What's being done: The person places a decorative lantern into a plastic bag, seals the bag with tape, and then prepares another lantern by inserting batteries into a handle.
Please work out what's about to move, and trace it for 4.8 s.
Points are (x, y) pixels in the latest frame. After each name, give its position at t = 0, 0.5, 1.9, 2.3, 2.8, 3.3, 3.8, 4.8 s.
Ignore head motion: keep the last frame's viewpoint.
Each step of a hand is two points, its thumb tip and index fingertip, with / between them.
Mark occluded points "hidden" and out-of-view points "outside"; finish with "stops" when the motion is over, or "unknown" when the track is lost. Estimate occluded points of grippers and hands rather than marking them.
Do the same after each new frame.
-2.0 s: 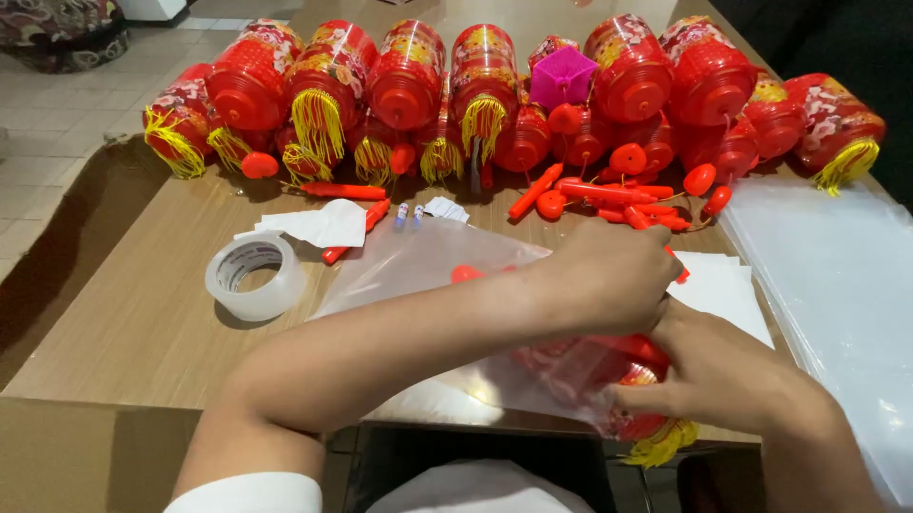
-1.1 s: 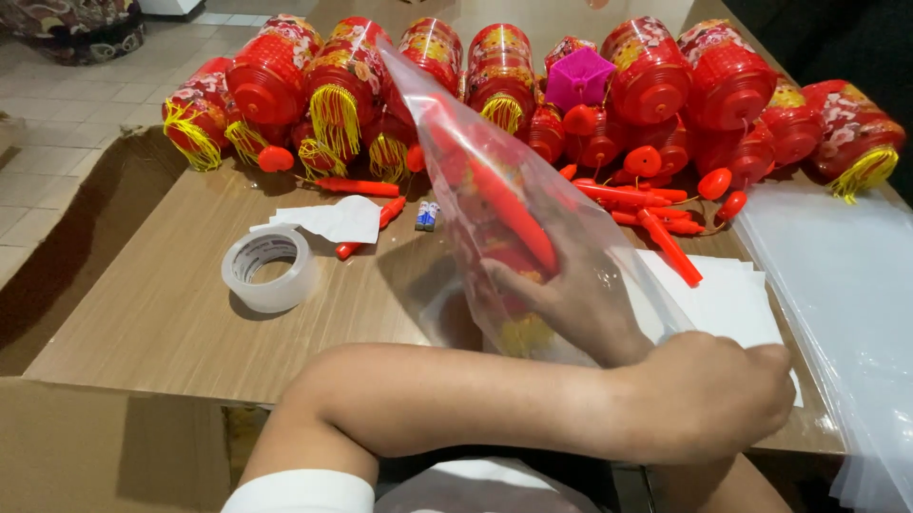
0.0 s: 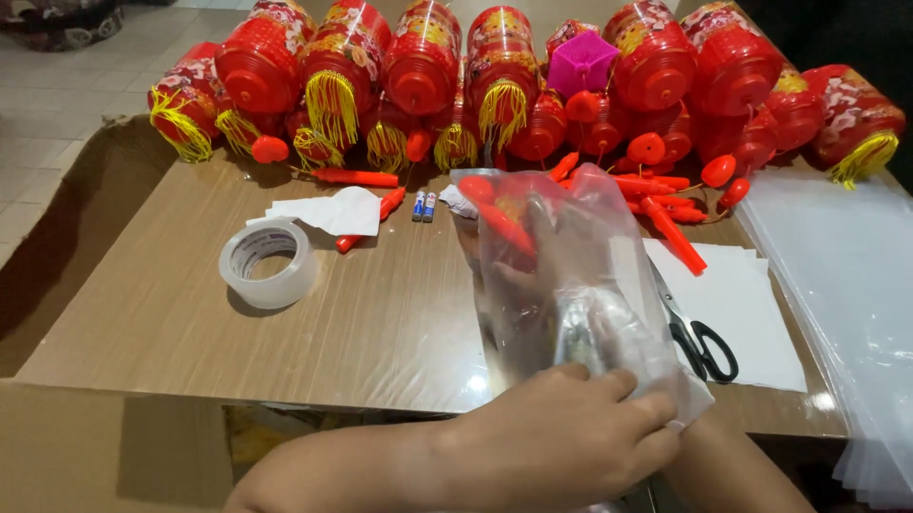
red lantern with yellow tassel and handle: (539, 249) (528, 255) (545, 263) (551, 259) (573, 235) (561, 245) (549, 226) (513, 238)
clear plastic bag: (578, 292) (555, 292) (564, 313) (563, 298) (578, 286) (568, 289) (555, 279) (500, 292)
left hand: (639, 451)/(657, 434) (555, 473)/(555, 442) (610, 156)/(605, 163) (610, 133)/(608, 119) (553, 338)/(583, 282) (538, 463)/(547, 349) (505, 365)/(526, 331) (408, 330)/(431, 303)
right hand: (547, 316)/(587, 268) (522, 401)/(504, 343) (639, 446)/(680, 395) (645, 426)/(638, 409) (687, 424)/(700, 369) (587, 408)/(566, 360) (560, 356)/(554, 317) (630, 352)/(610, 308)

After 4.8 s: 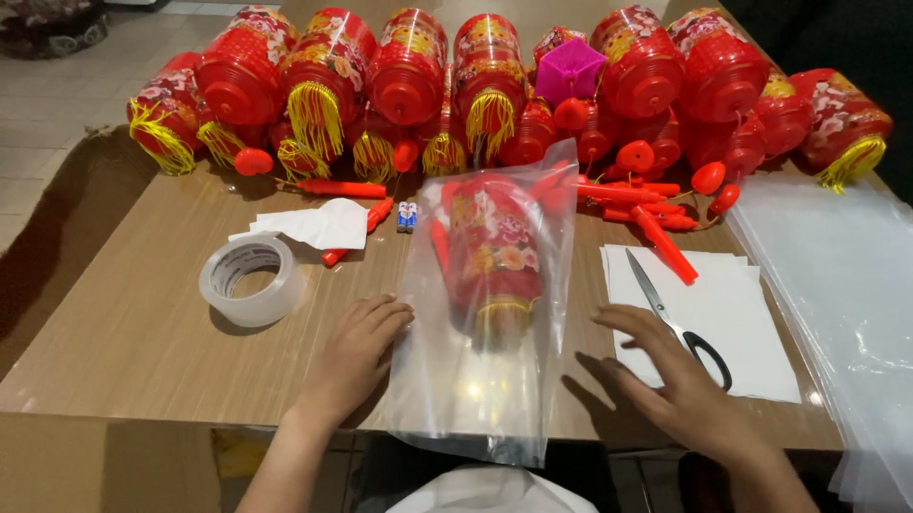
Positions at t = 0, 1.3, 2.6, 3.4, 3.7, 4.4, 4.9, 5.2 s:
red lantern with yellow tassel and handle: (494, 251) (494, 251) (494, 251) (480, 272) (487, 267) (503, 244) (487, 252) (487, 252)
clear plastic bag: (482, 306) (496, 306) (490, 283) (487, 284) (495, 280) (501, 272) (493, 273) (493, 273)
left hand: (388, 347)/(411, 318) (387, 328)/(426, 313) (359, 304)/(377, 310) (380, 318)/(373, 340) (404, 315)/(396, 281) (526, 281)/(513, 251) (299, 275)/(280, 255) (274, 320)/(270, 301)
right hand: (613, 368)/(592, 323) (608, 333)/(572, 321) (610, 339)/(585, 342) (594, 320)/(593, 340) (600, 314)/(599, 323) (608, 303)/(607, 309) (650, 315)/(651, 297) (654, 329)/(667, 310)

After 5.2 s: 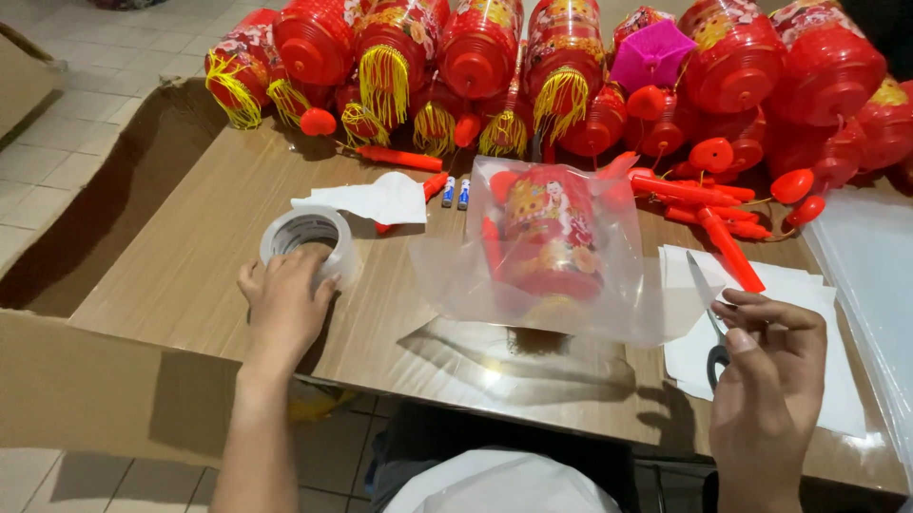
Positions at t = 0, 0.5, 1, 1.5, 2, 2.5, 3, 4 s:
roll of clear tape: (308, 248) (295, 307) (448, 390) (514, 390) (526, 390) (536, 389) (534, 405) (537, 388)
black-handled scissors: (713, 325) (713, 325) (713, 325) (713, 325) (713, 325) (713, 325) (713, 325) (750, 354)
left hand: (332, 278)/(330, 259) (276, 337)/(284, 307) (444, 455)/(422, 426) (509, 351)/(503, 313) (535, 339)/(541, 336) (547, 361)/(558, 351) (548, 352)/(560, 345) (529, 318)/(559, 309)
right hand: (736, 335)/(753, 317) (446, 415)/(438, 411) (453, 409)/(442, 390) (507, 416)/(485, 395) (514, 422)/(494, 402) (521, 419)/(504, 408) (548, 443)/(537, 378) (762, 375)/(782, 369)

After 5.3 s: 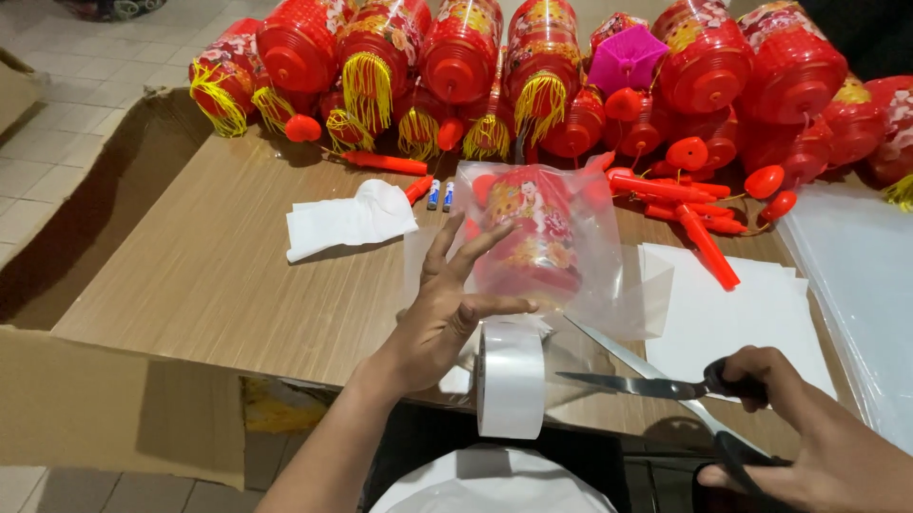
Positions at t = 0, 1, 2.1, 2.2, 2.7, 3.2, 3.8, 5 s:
roll of clear tape: (511, 379) (504, 383) (502, 383) (503, 387) (505, 385) (508, 384) (329, 334) (315, 269)
black-handled scissors: (685, 392) (613, 343) (626, 335) (623, 331) (621, 346) (778, 280) (681, 326) (716, 344)
small piece of clear tape: hidden hidden hidden hidden hidden hidden (35, 270) (366, 213)
left hand: (475, 311)/(535, 310) (477, 315)/(537, 311) (478, 306)/(528, 276) (492, 325)/(485, 240) (504, 365)/(430, 274) (503, 363)/(424, 281) (321, 328)/(192, 293) (432, 300)/(359, 214)
right hand: (704, 472)/(721, 390) (640, 404)/(644, 336) (672, 369)/(660, 334) (675, 369)/(659, 331) (660, 379)/(660, 345) (758, 317)/(803, 300) (695, 353)/(707, 347) (635, 291)/(621, 289)

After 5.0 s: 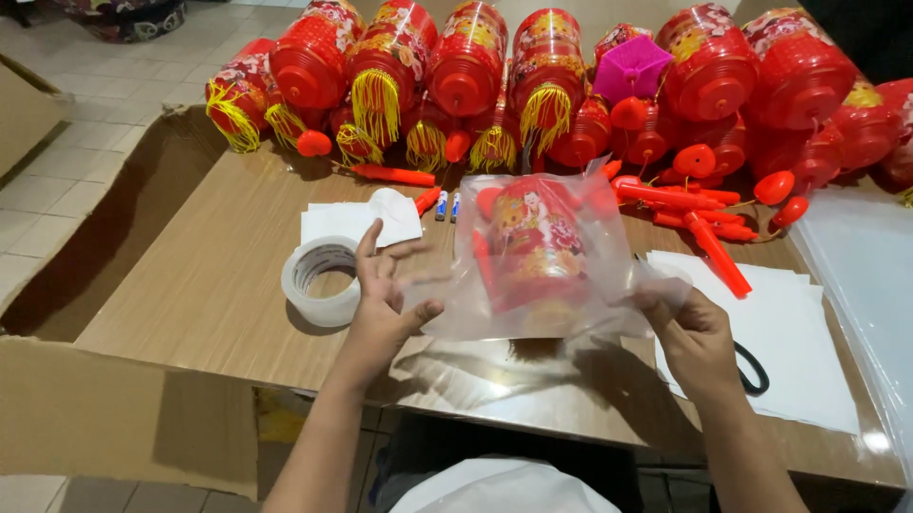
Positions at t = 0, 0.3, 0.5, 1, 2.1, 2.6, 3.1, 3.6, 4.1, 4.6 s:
red lantern with yellow tassel and handle: (536, 245) (544, 274) (550, 281) (557, 257) (553, 244) (555, 249) (550, 245) (545, 246) stops
clear plastic bag: (536, 265) (541, 287) (547, 294) (552, 285) (538, 276) (548, 280) stops
small piece of clear tape: (378, 222) (381, 226) (386, 228) hidden (572, 251) (610, 239) (573, 254) (563, 258) (561, 254) (559, 250)
left hand: (443, 307)/(371, 224) (436, 278)/(381, 228) (444, 271)/(389, 227) (578, 348)/(584, 293) (564, 321)/(562, 250) (571, 332)/(569, 292) (588, 345)/(579, 290) (598, 353)/(582, 294) stops
right hand: (645, 296)/(632, 294) (647, 296)/(633, 313) (640, 310)/(634, 326) (651, 316)/(649, 324) (583, 294)/(576, 280) (633, 258)/(641, 249) (581, 248)/(590, 238) (579, 258)/(577, 238) (574, 255)/(575, 244) (568, 237)/(567, 236)

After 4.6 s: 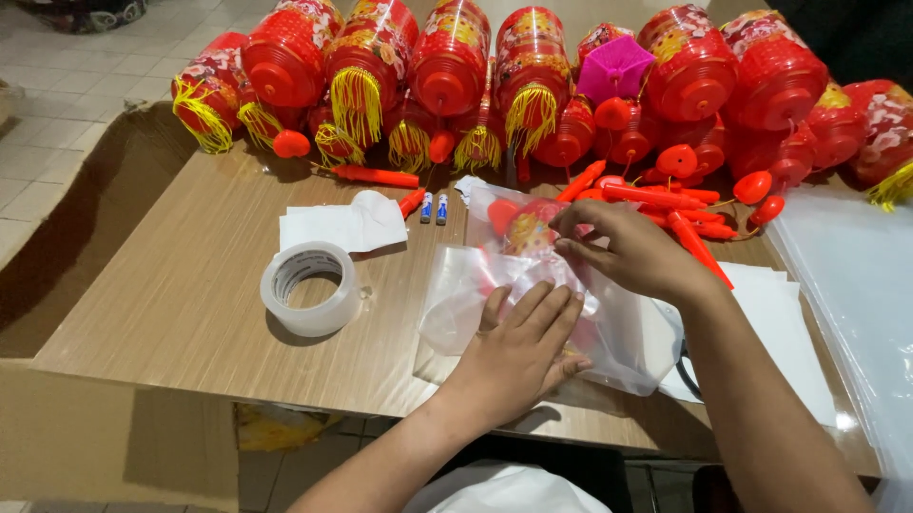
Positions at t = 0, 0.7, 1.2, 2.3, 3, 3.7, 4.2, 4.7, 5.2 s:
red lantern with yellow tassel and handle: (534, 256) (544, 255) (547, 258) (578, 322) (579, 312) (556, 283) (543, 281) stops
clear plastic bag: (539, 288) (544, 289) (543, 293) (574, 337) (572, 332) (549, 299) stops
small white paper label: hidden hidden hidden (476, 190) (478, 191) (488, 136) (529, 255) (547, 340) (391, 325)
left hand: (587, 360)/(575, 299) (593, 364)/(580, 301) (579, 359)/(573, 286) (475, 182)/(469, 182) (456, 184)/(462, 189) (473, 131)/(468, 142) (514, 271)/(509, 261) (513, 358)/(521, 334) (387, 329)/(385, 321)
right hand: (557, 244)/(555, 242) (559, 259)/(570, 199) (643, 180)/(658, 181) (666, 383)/(641, 374) (660, 375)/(632, 365) (638, 316)/(624, 313) (687, 299)/(695, 298) (568, 340)/(557, 341) (488, 444)/(471, 433)

